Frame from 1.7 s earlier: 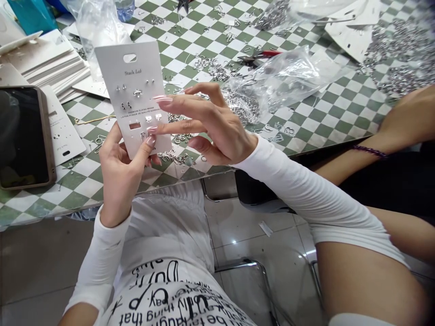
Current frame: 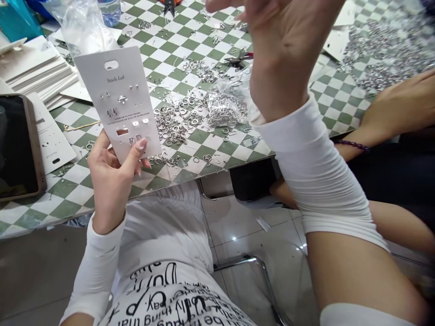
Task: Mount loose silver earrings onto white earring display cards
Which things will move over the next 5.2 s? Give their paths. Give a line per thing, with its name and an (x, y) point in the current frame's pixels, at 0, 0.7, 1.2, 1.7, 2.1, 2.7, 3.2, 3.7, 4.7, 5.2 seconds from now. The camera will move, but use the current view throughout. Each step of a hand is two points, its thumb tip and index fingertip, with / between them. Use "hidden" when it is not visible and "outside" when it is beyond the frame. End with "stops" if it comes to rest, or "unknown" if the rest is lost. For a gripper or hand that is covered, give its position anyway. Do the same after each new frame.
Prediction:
white earring display card with silver earrings: (120, 106) (115, 99) (108, 103) (111, 103) (111, 103) (116, 102) (142, 95) (178, 100) (145, 100) (157, 99)
left hand: (153, 141)/(138, 133) (146, 139)/(132, 131) (142, 137)/(128, 130) (143, 139)/(129, 127) (141, 142)/(129, 130) (140, 140)/(133, 136) (138, 146)/(140, 140) (146, 149)/(156, 141) (172, 144)/(168, 136) (167, 147)/(166, 146)

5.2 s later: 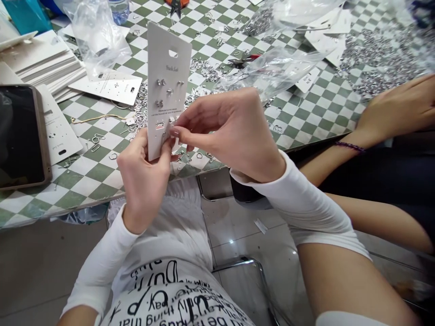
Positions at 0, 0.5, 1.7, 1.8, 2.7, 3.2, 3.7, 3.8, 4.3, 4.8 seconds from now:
white earring display card with silver earrings: (167, 91) (158, 100) (159, 101) (158, 101) (153, 96) (154, 95) (150, 100) (148, 97) (153, 101) (155, 98)
left hand: (173, 139)/(173, 138) (185, 128)/(181, 128) (180, 132)/(182, 126) (180, 132)/(182, 127) (175, 135)/(170, 127) (181, 136)/(174, 126) (172, 151)/(165, 134) (168, 148)/(164, 137) (163, 145)/(163, 149) (157, 139)/(166, 140)
right hand: (165, 139)/(179, 135) (169, 133)/(177, 135) (172, 129)/(170, 129) (172, 129)/(170, 130) (168, 143)/(160, 137) (175, 143)/(165, 133) (178, 143)/(198, 139) (178, 144)/(196, 141) (178, 151)/(196, 151) (179, 150)/(196, 151)

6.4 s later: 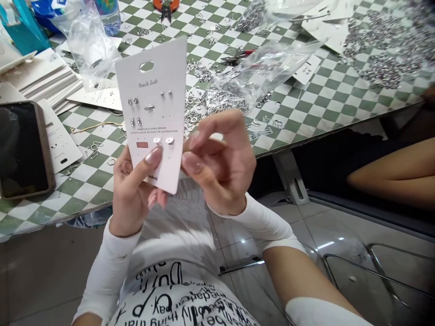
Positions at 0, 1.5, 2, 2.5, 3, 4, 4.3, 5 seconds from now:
white earring display card with silver earrings: (152, 114) (314, 288) (185, 166) (163, 103) (169, 183) (158, 88) (146, 191) (185, 156)
left hand: (160, 148)/(160, 152) (203, 228)/(220, 236) (182, 165)/(185, 171) (185, 175)/(190, 165) (170, 149)/(173, 131) (179, 168)/(176, 162) (163, 143)/(160, 130) (192, 157)/(186, 161)

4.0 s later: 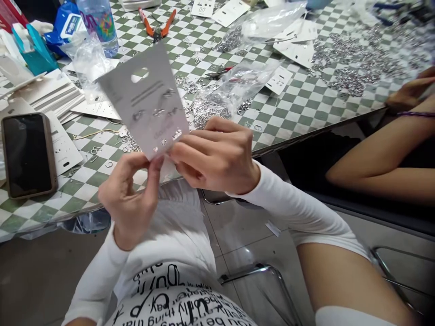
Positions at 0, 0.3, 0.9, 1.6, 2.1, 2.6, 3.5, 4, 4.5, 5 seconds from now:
white earring display card with silver earrings: (146, 101) (139, 186) (170, 154) (143, 117) (168, 136) (170, 162) (170, 79) (167, 81) (161, 96) (157, 68)
left hand: (166, 164)/(163, 159) (152, 144)/(153, 134) (174, 154)/(170, 158) (174, 163)/(171, 157) (210, 223)/(186, 177) (165, 169)/(166, 168) (170, 151)/(171, 149) (168, 152)/(171, 145) (170, 150)/(169, 148) (169, 151)/(157, 124)
right hand: (168, 152)/(176, 160) (173, 159)/(178, 167) (179, 150)/(177, 160) (181, 143)/(176, 151) (189, 128)/(192, 138) (172, 157)/(172, 162) (174, 142)/(180, 160) (161, 132)/(155, 144) (169, 134)/(165, 133) (168, 137)/(161, 133)

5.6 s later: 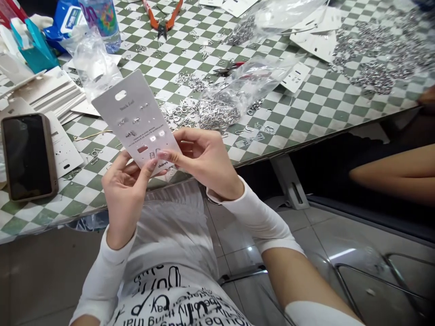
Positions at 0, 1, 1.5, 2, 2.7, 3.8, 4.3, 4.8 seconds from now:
white earring display card with silver earrings: (137, 125) (98, 126) (97, 126) (98, 126) (98, 127) (100, 131) (98, 108) (116, 117)
left hand: (160, 161)/(151, 146) (127, 151)/(114, 151) (129, 153)/(114, 152) (127, 155)/(115, 154) (129, 153)/(115, 152) (124, 152)/(113, 149) (123, 130)/(112, 123) (137, 140)/(128, 128)

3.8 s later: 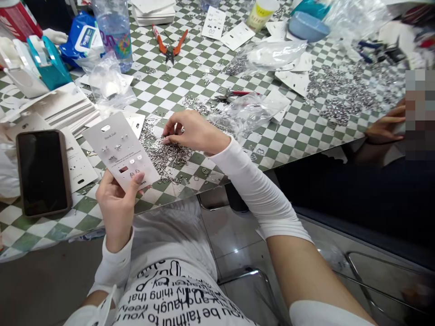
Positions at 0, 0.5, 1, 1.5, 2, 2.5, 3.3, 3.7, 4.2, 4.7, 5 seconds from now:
white earring display card with silver earrings: (122, 151) (124, 131) (138, 138) (137, 138) (117, 134) (107, 134) (106, 135) (99, 136) (94, 138) (89, 142) (89, 142)
left hand: (145, 172)/(132, 167) (146, 152)/(135, 144) (158, 161)/(148, 149) (153, 160)/(149, 154) (141, 155)/(134, 151) (135, 154)/(130, 149) (134, 156)/(126, 149) (125, 155)/(116, 143) (120, 156)/(117, 152) (112, 157)/(108, 149) (112, 157)/(110, 151)
right hand: (162, 143)/(165, 139) (159, 135)/(165, 133) (173, 146)/(171, 142) (163, 153)/(158, 154) (175, 147)/(171, 145) (162, 174)/(162, 175) (159, 175)/(159, 175) (168, 165)/(168, 167) (147, 176)/(146, 173) (155, 166)/(152, 167) (142, 167)/(144, 161)

